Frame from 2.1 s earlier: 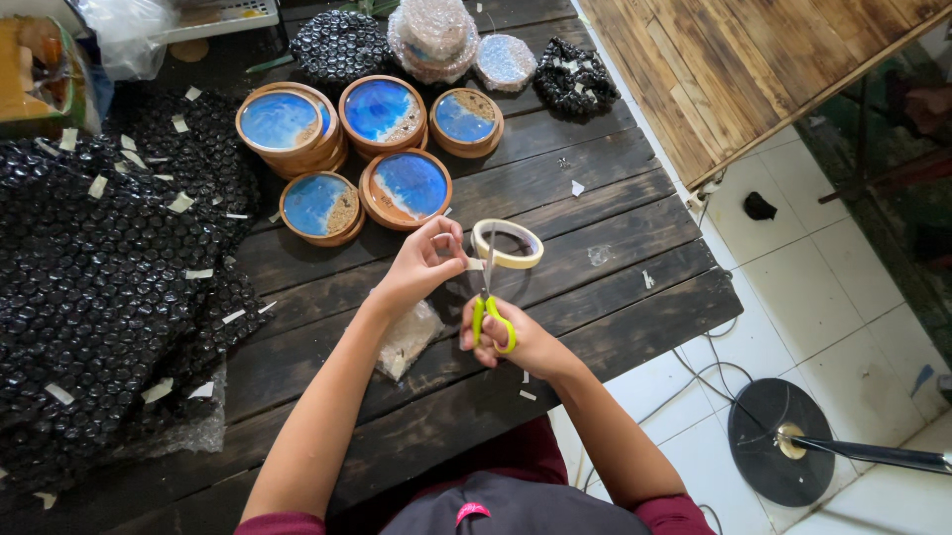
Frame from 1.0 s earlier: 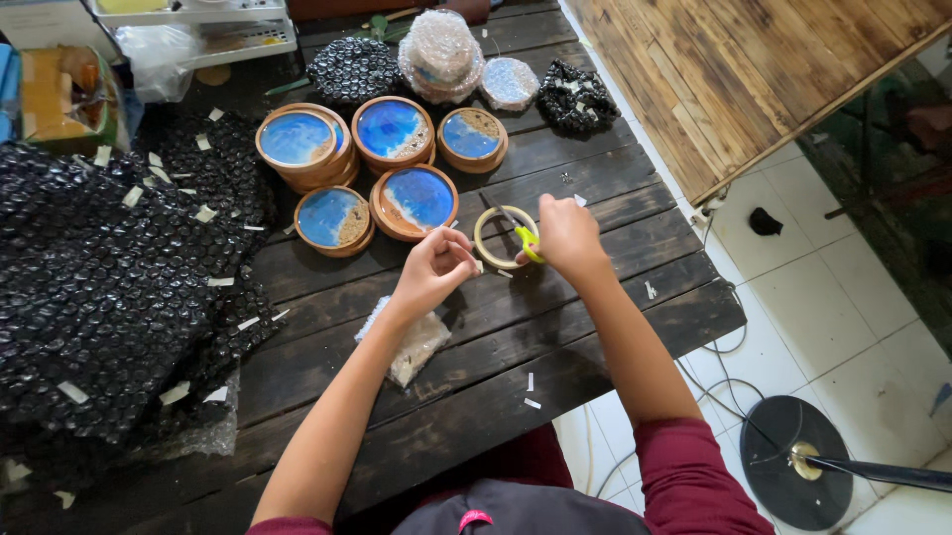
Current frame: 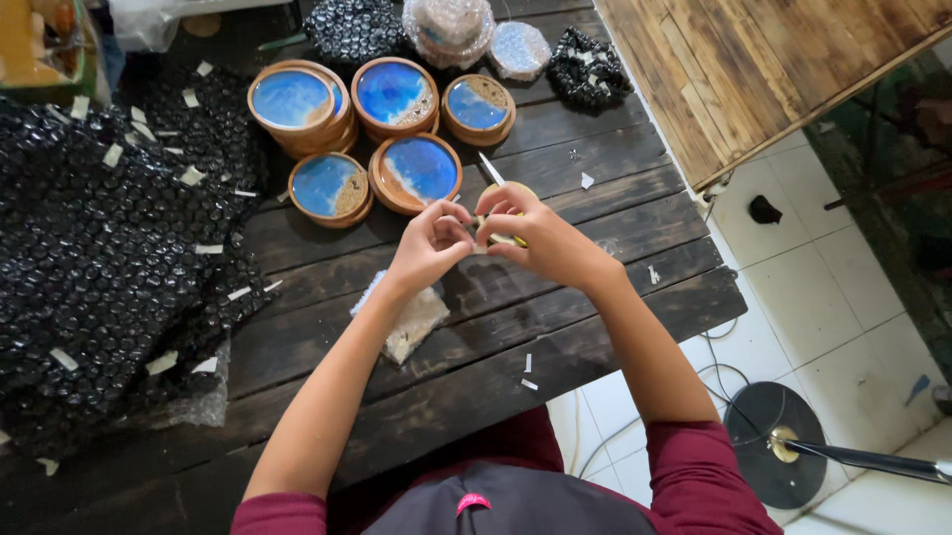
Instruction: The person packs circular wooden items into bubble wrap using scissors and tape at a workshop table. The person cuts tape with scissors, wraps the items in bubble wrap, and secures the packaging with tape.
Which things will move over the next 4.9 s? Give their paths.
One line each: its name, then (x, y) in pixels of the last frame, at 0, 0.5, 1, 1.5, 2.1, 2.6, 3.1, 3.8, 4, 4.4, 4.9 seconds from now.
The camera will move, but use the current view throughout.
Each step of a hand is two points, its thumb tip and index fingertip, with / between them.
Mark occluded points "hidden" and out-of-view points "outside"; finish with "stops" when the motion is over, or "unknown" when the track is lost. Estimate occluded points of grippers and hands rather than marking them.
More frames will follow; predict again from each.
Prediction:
coaster in clear bubble wrap: (409, 318) (409, 318) (409, 318) (400, 309) (393, 293) stops
small piece of masking tape: (479, 248) (458, 297) (434, 354) (432, 360) (423, 342) (414, 297) (404, 309) hidden hidden hidden hidden
left hand: (469, 245)/(470, 221) (454, 231)/(471, 212) (432, 232)/(464, 210) (413, 358)/(412, 317) (391, 333)/(397, 307) (399, 328)/(396, 316) (396, 329)/(395, 319) (397, 328)/(391, 307) (396, 328)/(397, 312) (398, 329)/(398, 317) (398, 330)/(406, 311)
right hand: (485, 254)/(483, 245) (444, 316)/(450, 313) (439, 354)/(445, 350) (438, 365)/(441, 358) (430, 346)/(434, 343) (415, 301)/(422, 299) (410, 311)/(416, 309) (405, 316)/(397, 304) (409, 311)/(404, 308) (412, 326)/(400, 318) (420, 354)/(402, 339)

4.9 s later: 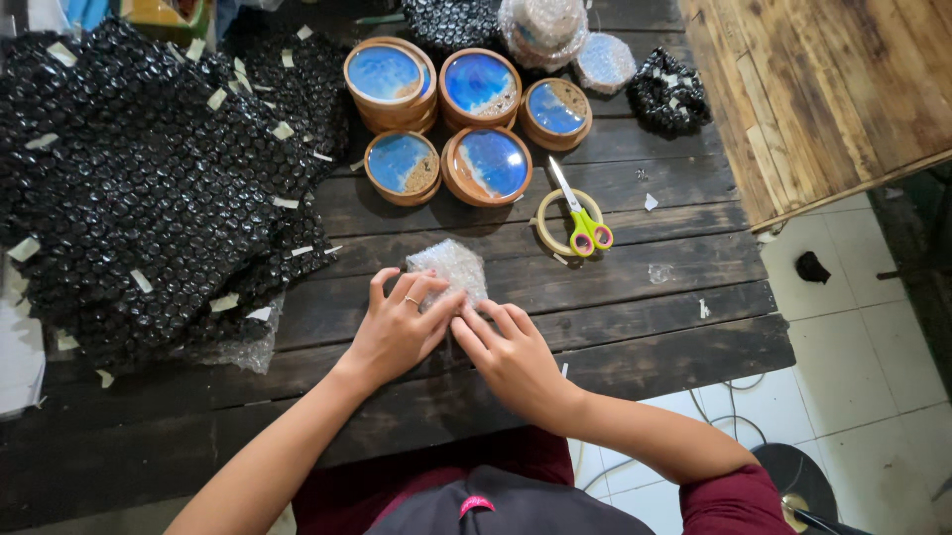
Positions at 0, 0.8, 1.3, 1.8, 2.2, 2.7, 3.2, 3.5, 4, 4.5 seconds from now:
left hand: (449, 314)/(460, 297) (446, 319)/(453, 307) (448, 319)/(457, 304) (454, 318)/(456, 296) (456, 321)/(460, 301) (425, 288)/(431, 275) (385, 263)/(403, 261) (435, 301)/(433, 261) (432, 296)/(432, 279) (436, 299)/(434, 280)
right hand: (470, 341)/(455, 323) (458, 307)/(463, 305) (461, 308)/(460, 309) (459, 310)/(471, 290) (472, 301)/(483, 261) (471, 306)/(485, 264) (470, 295)/(461, 260) (471, 297)/(479, 275) (478, 280)/(470, 263) (476, 279)/(472, 268)

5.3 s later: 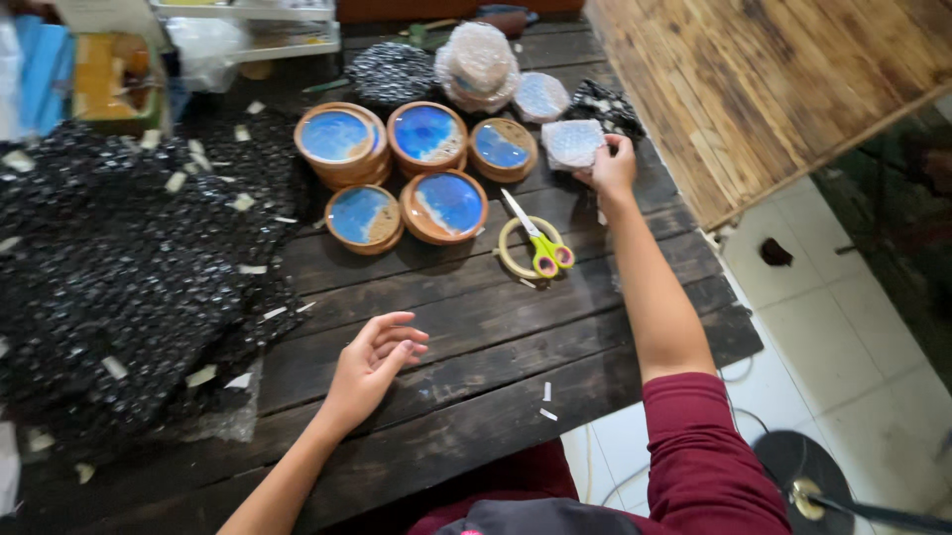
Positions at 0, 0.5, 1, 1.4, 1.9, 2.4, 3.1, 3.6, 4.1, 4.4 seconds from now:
small black bubble wrap sheet: hidden hidden hidden hidden (77, 235) (231, 126) (259, 326) (404, 282) (435, 371) (431, 363)
large black bubble wrap sheet: (122, 267) (122, 267) (122, 267) (94, 253) (45, 273) (56, 307) (120, 237) (104, 306) (123, 297) (118, 304)
left hand: (408, 345)/(411, 317) (408, 349)/(412, 323) (355, 333)/(315, 311) (340, 324)/(281, 300) (302, 316)/(226, 291) (289, 308)/(227, 284) (151, 309)/(175, 286) (53, 359)/outside (88, 333)/(63, 312) (233, 305)/(174, 282)
right hand: (602, 144)/(606, 136) (518, 156)/(521, 125) (239, 339)/(186, 318) (196, 321)/(192, 314) (215, 210)/(207, 191) (344, 138)/(349, 148) (341, 297)/(353, 276) (485, 268)/(483, 241) (507, 298)/(509, 274) (503, 312)/(501, 295)

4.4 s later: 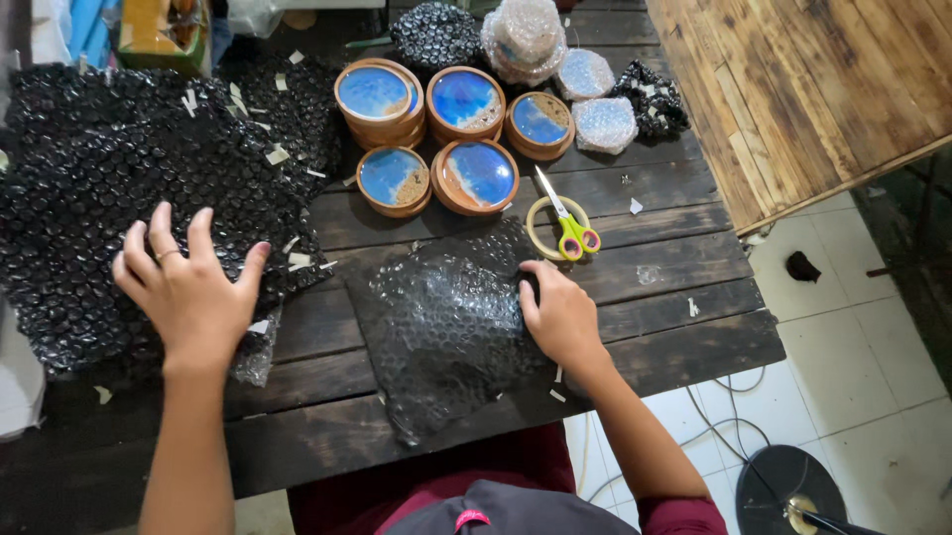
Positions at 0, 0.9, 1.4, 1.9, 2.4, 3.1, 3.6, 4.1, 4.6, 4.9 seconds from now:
yellow-green handled scissors: (565, 220) (565, 220) (565, 220) (565, 220) (565, 220) (565, 220) (565, 220) (565, 221) (628, 226) (640, 195)
roll of masking tape: (556, 227) (556, 227) (556, 227) (556, 227) (556, 227) (556, 227) (556, 227) (556, 227) (588, 212) (561, 180)
small black bubble wrap sheet: (446, 327) (432, 309) stops
round wooden resin coaster: (393, 177) (393, 177) (393, 177) (383, 174) (383, 182) (441, 292) stops
left hand: (258, 246)/(204, 216) (454, 339)/(431, 272) (459, 335)/(435, 270) (393, 292)/(381, 254) (393, 286)/(385, 259) (383, 282)/(373, 253) (428, 310)/(427, 287) (530, 270)/(538, 249) (568, 237)/(572, 227) (545, 212)/(550, 195)
right hand: (523, 286)/(523, 268) (454, 324)/(461, 262) (472, 218)/(476, 198) (395, 200)/(400, 197) (393, 211)/(386, 193) (465, 302)/(473, 266) (474, 301)/(474, 277) (571, 247)/(588, 228) (610, 249)/(618, 226) (594, 193)/(611, 188)

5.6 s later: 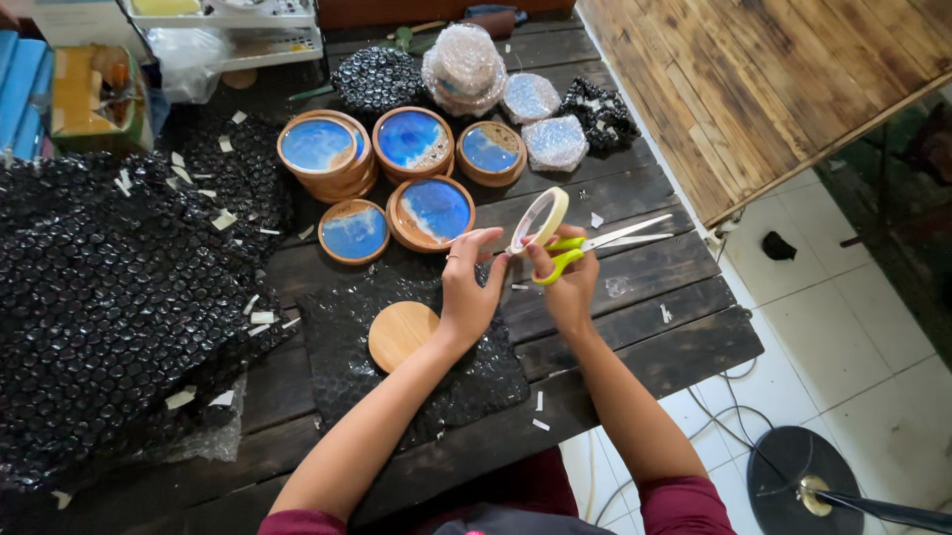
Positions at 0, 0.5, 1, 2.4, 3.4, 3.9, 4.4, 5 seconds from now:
yellow-green handled scissors: (583, 247) (585, 254) (579, 254) (547, 310) (535, 285) (530, 281) (557, 256) (534, 259)
roll of masking tape: (538, 220) (537, 222) (538, 223) (545, 241) (552, 247) (554, 255) (548, 247) (532, 237)
left hand: (505, 254)/(499, 230) (505, 254)/(499, 240) (505, 262)/(495, 254) (509, 259)/(497, 246) (511, 269)/(496, 266) (505, 272)/(489, 267) (500, 269)/(485, 266) (516, 265)/(496, 272)
right hand: (529, 248)/(547, 232) (529, 257)/(548, 238) (524, 250)/(546, 238) (558, 320)/(516, 330) (544, 298)/(517, 316) (541, 296)/(513, 306) (539, 281)/(532, 265) (520, 266)/(531, 234)

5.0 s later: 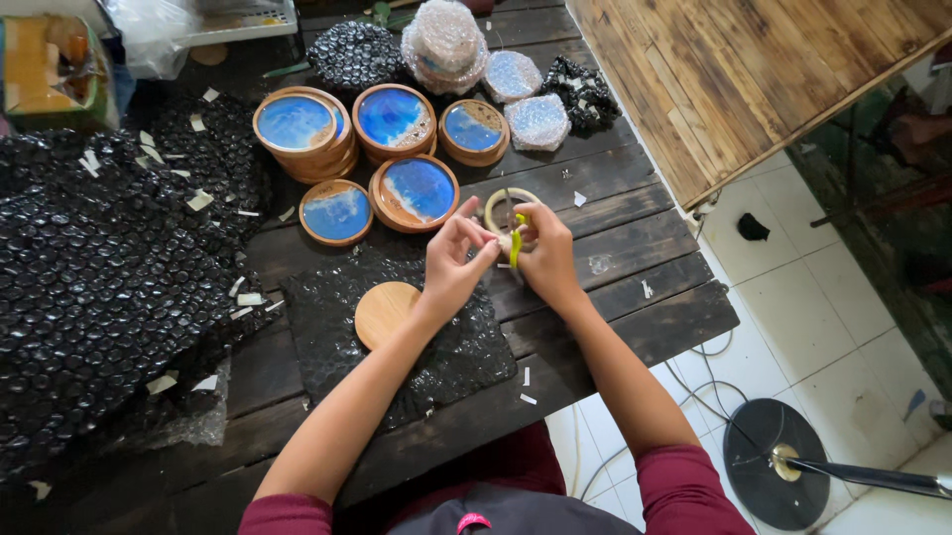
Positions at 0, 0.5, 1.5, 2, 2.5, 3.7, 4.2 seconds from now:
yellow-green handled scissors: (516, 235) (540, 216) (509, 219) stops
small piece of masking tape: (503, 242) (402, 288) (363, 306) (408, 346) (399, 342) (389, 303) (383, 298)
left hand: (498, 241)/(479, 247) (400, 287)/(378, 298) (359, 307)/(340, 319) (403, 344)/(386, 353) (396, 337)/(375, 348) (385, 301)/(365, 285) (378, 297)/(366, 277)
right hand: (503, 243)/(513, 210) (542, 239)/(553, 224) (445, 282)/(442, 261) (466, 253)/(462, 227) (450, 259)/(454, 245) (400, 363)/(397, 343) (360, 431)/(364, 429)

